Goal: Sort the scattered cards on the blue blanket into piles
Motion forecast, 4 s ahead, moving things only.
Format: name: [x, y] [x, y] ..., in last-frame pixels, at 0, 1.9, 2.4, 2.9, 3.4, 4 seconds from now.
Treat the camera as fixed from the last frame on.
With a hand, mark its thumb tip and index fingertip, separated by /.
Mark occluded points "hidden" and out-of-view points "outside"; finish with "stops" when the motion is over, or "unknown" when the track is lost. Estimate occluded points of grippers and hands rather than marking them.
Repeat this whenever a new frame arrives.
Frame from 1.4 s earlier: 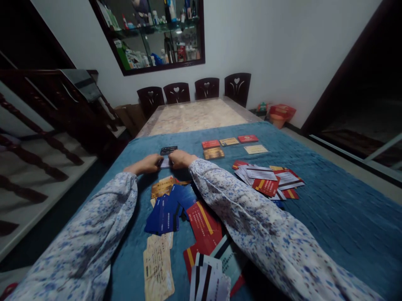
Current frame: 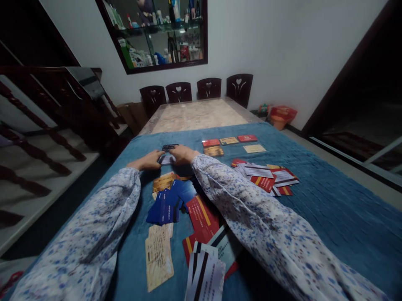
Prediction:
right hand: [175, 162]/[169, 154] [260, 166]/[256, 162] [266, 168]/[258, 165] [259, 174]/[254, 170] [259, 174]/[254, 171] [261, 166]/[257, 170]

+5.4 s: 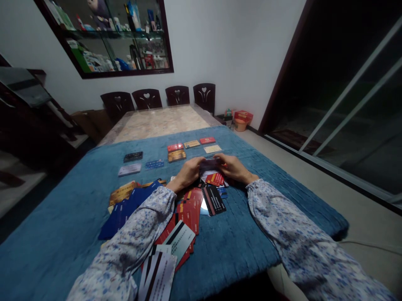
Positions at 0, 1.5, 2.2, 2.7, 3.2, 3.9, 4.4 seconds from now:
lavender card with magnetic stripe: [210, 163] [206, 162] [201, 160] stops
left hand: [197, 167]/[206, 161] [202, 163]/[205, 161] [192, 162]/[196, 155] [192, 167]/[198, 158] [192, 169]/[198, 158] [195, 169]/[198, 155] [194, 171]/[198, 161]
right hand: [217, 166]/[211, 160] [208, 162]/[202, 162] [210, 164]/[203, 160] [210, 162]/[204, 159] [210, 165]/[202, 157] [208, 168]/[202, 154] [208, 169]/[203, 159]

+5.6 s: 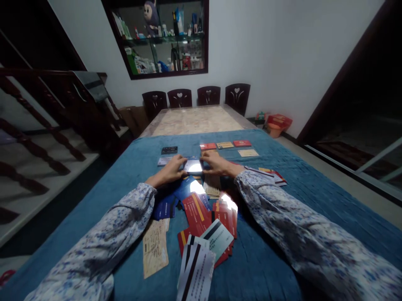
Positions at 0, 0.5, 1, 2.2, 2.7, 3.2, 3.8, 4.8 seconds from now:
lavender card with magnetic stripe: [193, 166] [175, 162] [167, 160] stops
left hand: [185, 173]/[189, 164] [168, 169]/[173, 160] [161, 167]/[165, 159] [159, 167]/[163, 165] [159, 167]/[164, 164] [158, 166]/[166, 155] [177, 157]/[179, 160] [226, 168]/[231, 171]
right hand: [201, 172]/[199, 164] [185, 168]/[185, 162] [175, 165]/[176, 161] stops

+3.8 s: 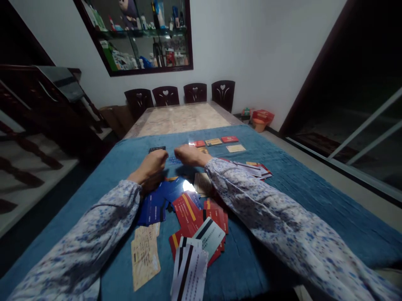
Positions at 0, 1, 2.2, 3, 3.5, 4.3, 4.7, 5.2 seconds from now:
lavender card with magnetic stripe: hidden hidden [246, 168] [243, 164] [243, 164] [242, 159] [239, 160] [238, 159]
left hand: [166, 158]/[167, 161] [215, 166]/[220, 168] [238, 170]/[241, 171] [233, 162]/[235, 167] [231, 162]/[236, 166] [232, 161]/[237, 156] [233, 161]/[236, 161] [227, 162]/[231, 162]
right hand: [180, 156]/[176, 158] [240, 164]/[238, 166] [247, 172]/[243, 168] [253, 166]/[246, 166] [252, 163]/[248, 164] [249, 157]/[247, 157] [240, 158]/[238, 160] [245, 158]/[240, 159]

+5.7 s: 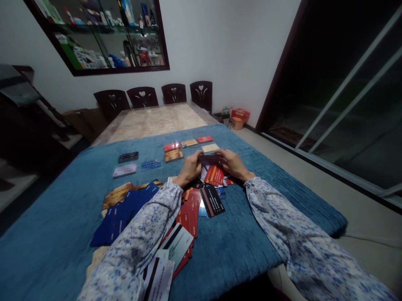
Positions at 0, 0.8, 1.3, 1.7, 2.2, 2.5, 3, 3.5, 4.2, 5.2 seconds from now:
lavender card with magnetic stripe: [210, 158] [209, 156] [209, 157] [210, 158] [209, 159] [208, 161] [200, 164] [183, 167] [150, 169] [125, 170]
left hand: [199, 163]/[205, 156] [197, 161]/[204, 149] [200, 163]/[205, 151] [202, 166]/[206, 154] [202, 166]/[205, 159] [201, 168]/[202, 162] [193, 170]/[194, 165] [177, 175]/[179, 167] [144, 179]/[147, 171] [119, 180]/[124, 171]
right hand: [218, 159]/[213, 154] [217, 159]/[210, 151] [213, 164]/[209, 151] [215, 163]/[210, 153] [215, 165]/[210, 154] [215, 166]/[209, 157] [207, 169]/[205, 162] [193, 173]/[193, 167] [164, 173]/[164, 168] [136, 176]/[137, 170]

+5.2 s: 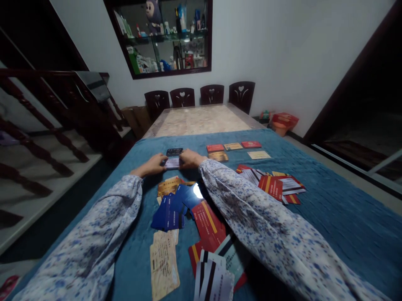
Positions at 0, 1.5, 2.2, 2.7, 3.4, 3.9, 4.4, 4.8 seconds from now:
red card with yellow stripe: [271, 186] [271, 186] [271, 186] [271, 186] [271, 186] [271, 186] [264, 183] [263, 183]
left hand: [166, 169]/[169, 162] [161, 167]/[168, 158] [184, 157]/[186, 161] [213, 162]/[219, 165] [251, 182]/[256, 185] [249, 186]/[257, 191] [255, 187]/[251, 187] [253, 186]/[250, 185]
right hand: [180, 169]/[181, 163] [179, 167]/[176, 161] [198, 156]/[194, 158] [228, 160]/[225, 163] [264, 173]/[263, 174] [269, 178]/[257, 175] [265, 185]/[259, 179] [267, 184]/[258, 177]

